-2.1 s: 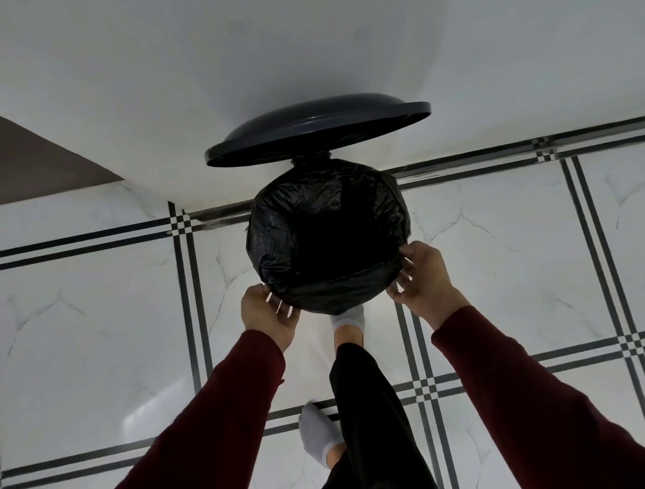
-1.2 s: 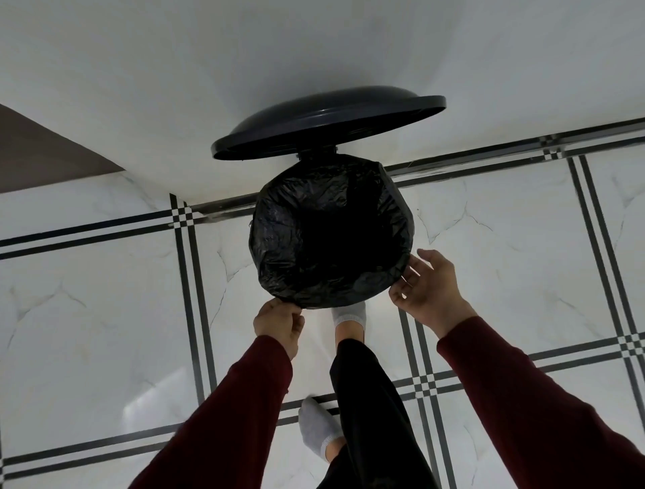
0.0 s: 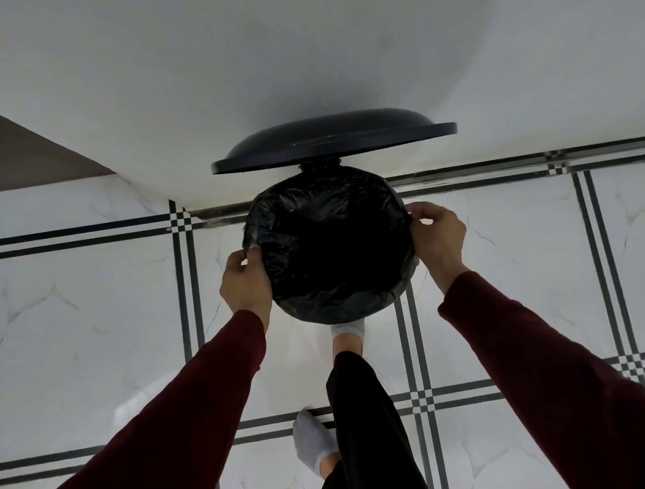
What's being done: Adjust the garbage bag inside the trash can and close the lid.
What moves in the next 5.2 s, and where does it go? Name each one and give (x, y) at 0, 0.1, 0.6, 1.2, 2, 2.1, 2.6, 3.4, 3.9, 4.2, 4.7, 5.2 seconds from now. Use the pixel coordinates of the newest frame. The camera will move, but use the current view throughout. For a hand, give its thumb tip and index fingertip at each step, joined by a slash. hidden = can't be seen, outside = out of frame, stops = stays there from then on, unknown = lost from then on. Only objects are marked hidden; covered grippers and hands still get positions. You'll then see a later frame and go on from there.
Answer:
left hand: (251, 246)/(259, 250) (252, 240)/(259, 246) (246, 229)/(257, 219) (270, 189)/(270, 205) (279, 179)/(277, 207) (280, 179)/(275, 207) (263, 194)/(270, 216) (274, 282)/(284, 277) (265, 285)/(281, 280) (264, 284)/(281, 279) (271, 294)/(294, 293) (281, 294)/(298, 288)
right hand: (418, 222)/(405, 211) (414, 213)/(398, 214) (404, 187)/(395, 183) (375, 167)/(373, 185) (374, 156)/(378, 190) (374, 154)/(374, 189) (385, 168)/(382, 188) (409, 245)/(399, 250) (319, 259)/(324, 257) (311, 270)/(318, 268) (410, 267)/(416, 260) (406, 267)/(399, 266)

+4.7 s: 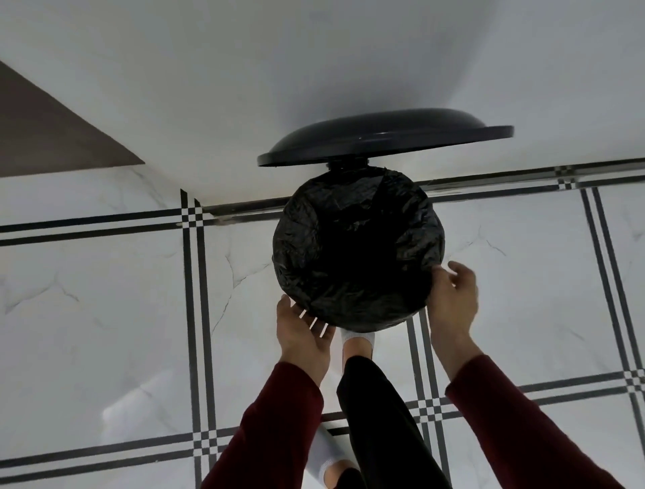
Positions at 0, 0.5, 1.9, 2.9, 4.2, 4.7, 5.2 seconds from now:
left hand: (294, 292)/(315, 292) (304, 293)/(320, 288) (274, 235)/(288, 242) (292, 189)/(296, 211) (281, 179)/(290, 213) (306, 175)/(299, 207) (308, 174)/(299, 205)
right hand: (436, 271)/(441, 265) (432, 270)/(424, 269) (443, 216)/(439, 229) (425, 188)/(412, 181) (402, 152)/(398, 186) (389, 156)/(391, 178) (396, 159)/(394, 180)

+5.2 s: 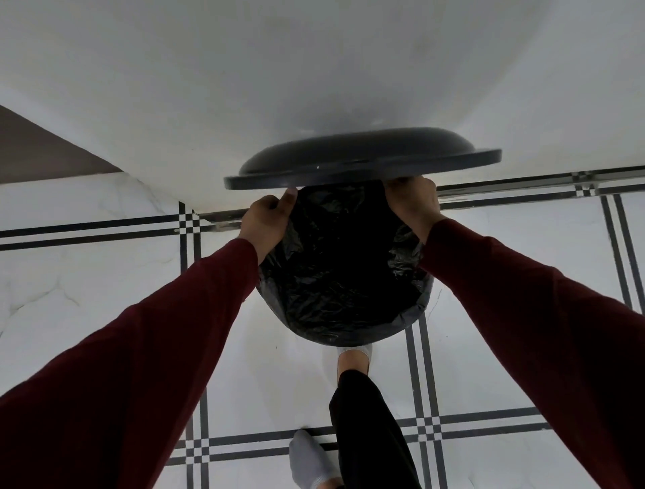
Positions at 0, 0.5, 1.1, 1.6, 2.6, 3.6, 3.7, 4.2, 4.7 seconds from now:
black plastic garbage bag: (346, 259) (344, 260) (347, 263) (349, 261) (349, 260) (350, 258) (349, 260) (354, 265) (350, 278)
left hand: (293, 185)/(286, 217) (291, 187)/(287, 219) (265, 275)/(274, 281) (255, 300)/(286, 309) (254, 304)/(264, 311) (268, 257)/(270, 255) (265, 252)/(265, 253) (281, 222)/(272, 221) (318, 185)/(290, 109)
right hand: (387, 168)/(387, 190) (394, 173)/(392, 196) (434, 251)/(421, 273) (442, 282)/(422, 285) (442, 287)/(436, 280) (307, 278)/(315, 283) (323, 256)/(327, 264) (355, 239)/(346, 232) (478, 144)/(495, 113)

